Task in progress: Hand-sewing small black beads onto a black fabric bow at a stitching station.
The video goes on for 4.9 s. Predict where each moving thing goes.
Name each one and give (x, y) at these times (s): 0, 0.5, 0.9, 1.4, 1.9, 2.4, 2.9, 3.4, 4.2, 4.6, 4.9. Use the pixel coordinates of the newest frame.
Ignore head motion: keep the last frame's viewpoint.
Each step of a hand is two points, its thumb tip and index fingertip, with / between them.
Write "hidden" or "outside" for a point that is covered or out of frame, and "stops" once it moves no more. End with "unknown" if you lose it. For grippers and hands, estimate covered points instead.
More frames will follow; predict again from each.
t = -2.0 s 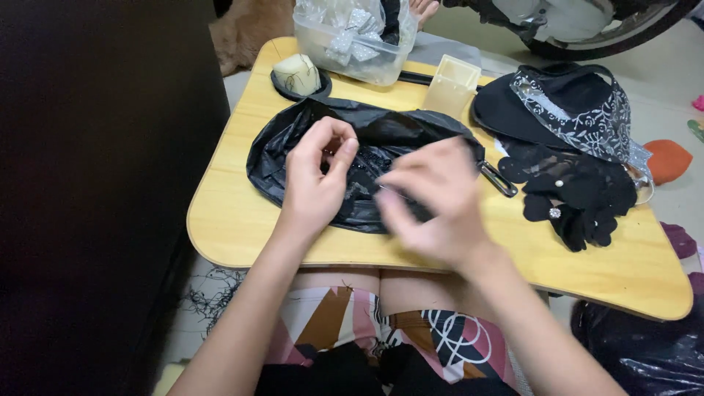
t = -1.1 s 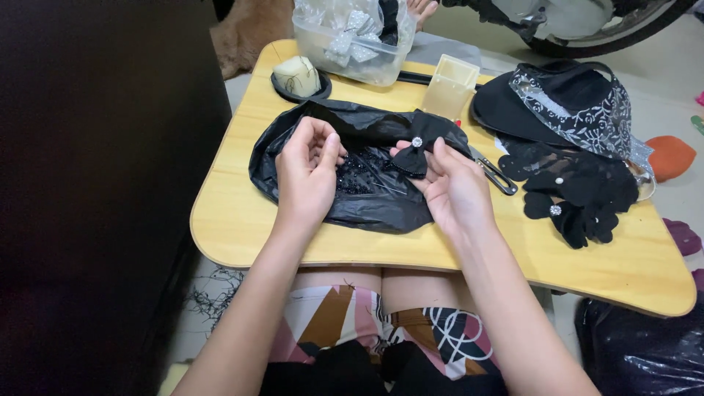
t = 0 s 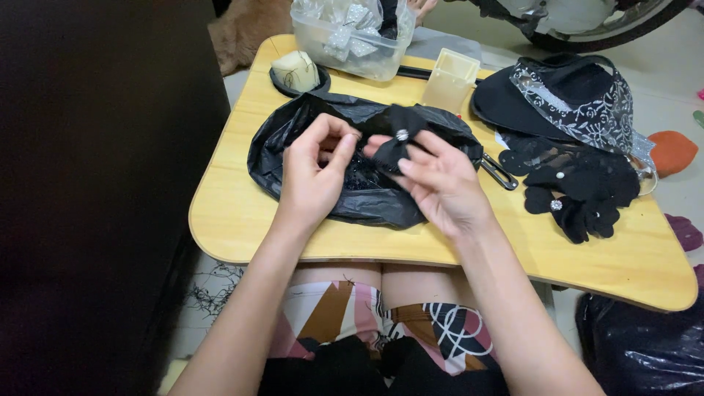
black fabric bow with rhinestone: (398, 136) (370, 146) (385, 141) (364, 144) (368, 146) (368, 147) (374, 150) (373, 151) (367, 144) (359, 138) (361, 138)
left hand: (351, 138)/(355, 140) (352, 146)/(357, 148) (369, 164)/(373, 162) (359, 157)/(364, 157) (361, 159)/(365, 160) (362, 158)/(365, 160) (365, 164)/(368, 165) (366, 166)/(368, 166) (359, 154)/(362, 157) (352, 146)/(356, 151) (355, 147)/(358, 152)
right hand: (401, 169)/(399, 123) (388, 172)/(392, 133) (403, 158)/(408, 145) (399, 162)/(397, 149) (384, 178)/(390, 170) (376, 184)/(382, 152) (393, 182)/(389, 146) (395, 180)/(388, 150) (418, 153)/(384, 155) (400, 163)/(387, 167) (375, 188)/(380, 172)

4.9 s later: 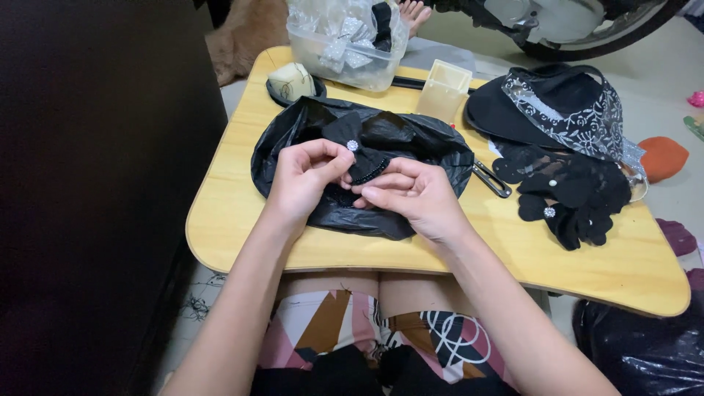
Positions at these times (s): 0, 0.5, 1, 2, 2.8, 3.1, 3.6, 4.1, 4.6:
right hand: (368, 195)/(374, 179) (368, 191)/(372, 176) (360, 195)/(356, 172) (361, 190)/(362, 160) (357, 193)/(357, 176) (358, 192)/(355, 183) (354, 196)/(352, 177) (361, 190)/(368, 160) (359, 194)/(368, 172)

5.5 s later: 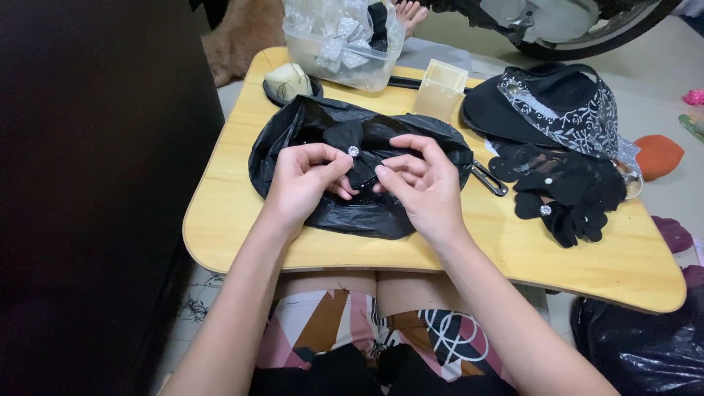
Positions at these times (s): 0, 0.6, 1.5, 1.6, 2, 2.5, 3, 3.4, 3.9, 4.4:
black fabric bow with rhinestone: (354, 151) (379, 137) (373, 145) stops
sewing needle: hidden hidden hidden hidden (444, 148) (451, 175) (470, 164) (462, 159) (435, 163) (463, 155)
left hand: (351, 158)/(351, 164) (378, 163)/(377, 163) (330, 128)/(346, 129) (330, 132)/(347, 136) (392, 145)/(391, 150) (440, 173)/(439, 176) (326, 102)/(327, 112) (176, 105)/(181, 113) (393, 150)/(394, 138) (443, 158)/(452, 156)
right hand: (380, 173)/(394, 140) (406, 150)/(403, 131) (447, 129)/(439, 139) (455, 129)/(447, 139) (455, 142)/(454, 152) (460, 171)/(461, 179) (476, 169)/(474, 175) (478, 161)/(467, 173) (445, 157)/(432, 166) (478, 139)/(471, 152)

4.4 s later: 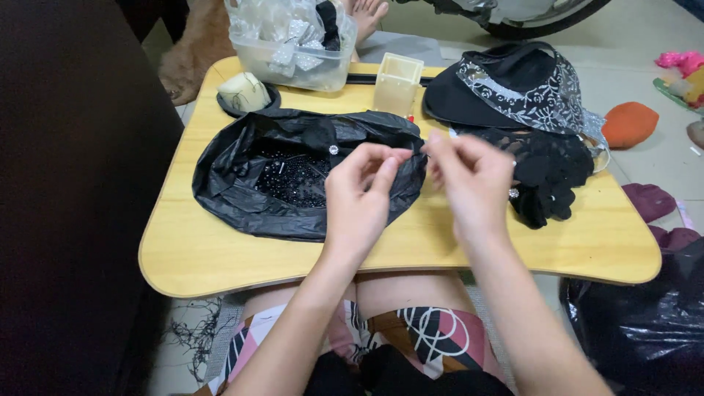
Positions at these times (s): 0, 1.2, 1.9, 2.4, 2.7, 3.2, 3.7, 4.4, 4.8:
left hand: (398, 159)/(406, 156) (360, 177)/(364, 168) (343, 191)/(352, 176) (344, 195)/(353, 179) (343, 196)/(353, 180) (340, 196)/(351, 183) (343, 200)/(352, 188) (343, 192)/(349, 195) (326, 183)/(338, 197)
right hand: (433, 136)/(428, 149) (403, 164)/(387, 166) (373, 171)/(366, 172) (366, 172)/(361, 179) (361, 179)/(357, 186) (361, 181)/(358, 190) (362, 185)/(359, 192) (359, 200)/(352, 204) (362, 198)/(348, 192)

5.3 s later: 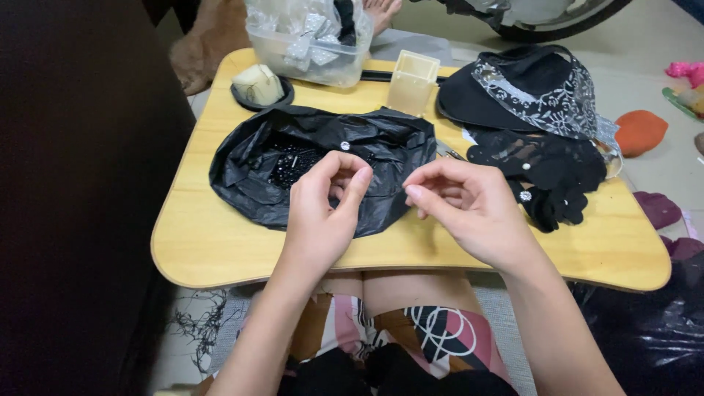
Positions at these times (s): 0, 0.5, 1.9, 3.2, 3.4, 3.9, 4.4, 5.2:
black thread spool with yellow core: hidden (393, 119) (458, 171) (488, 141) (494, 123) (440, 131) stops
small red needle threader: hidden hidden hidden hidden hidden (486, 138) (390, 160) (400, 157)
sewing needle: hidden hidden hidden hidden hidden hidden (379, 143) (393, 140)
left hand: (367, 172)/(369, 176) (416, 174)/(401, 148) (457, 144)/(462, 176) (331, 142)/(348, 160) (265, 131)/(284, 144) (349, 148)/(360, 163) (364, 159)/(377, 173) (355, 158)/(359, 160)
right hand: (413, 192)/(405, 183) (496, 171)/(492, 164) (466, 154)/(460, 148) (519, 132)/(510, 135) (526, 113)/(519, 116) (466, 124)/(468, 119) (380, 175)/(378, 178) (390, 170)/(388, 175)

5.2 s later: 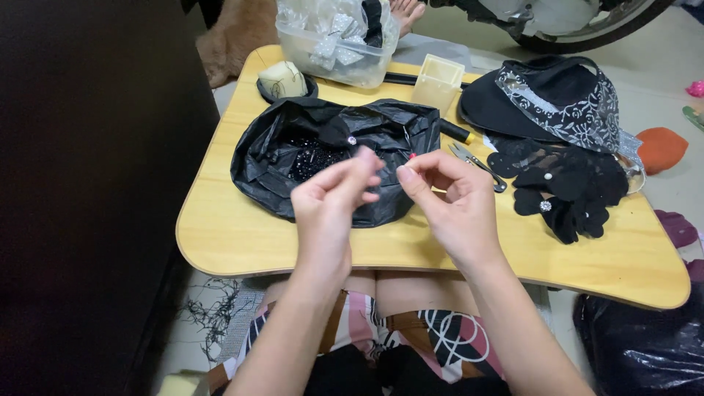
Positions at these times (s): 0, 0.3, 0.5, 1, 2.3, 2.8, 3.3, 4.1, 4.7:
small red needle threader: (412, 156) (417, 153) (413, 157) (407, 163) (410, 174) (407, 174) (405, 184) (417, 172) (426, 163)
left hand: (368, 155)/(372, 157) (404, 171)/(394, 157) (391, 159)/(386, 148) (383, 154)/(381, 149) (390, 171)/(395, 164) (395, 168)/(397, 157) (385, 159)/(389, 155) (408, 163)/(409, 176) (382, 171)/(392, 161)
right hand: (401, 169)/(400, 174) (404, 163)/(403, 168) (399, 168)/(396, 176) (405, 173)/(394, 177) (410, 177)/(402, 169) (409, 178)/(401, 168) (411, 191)/(403, 181) (403, 185)/(394, 175) (431, 168)/(425, 159)

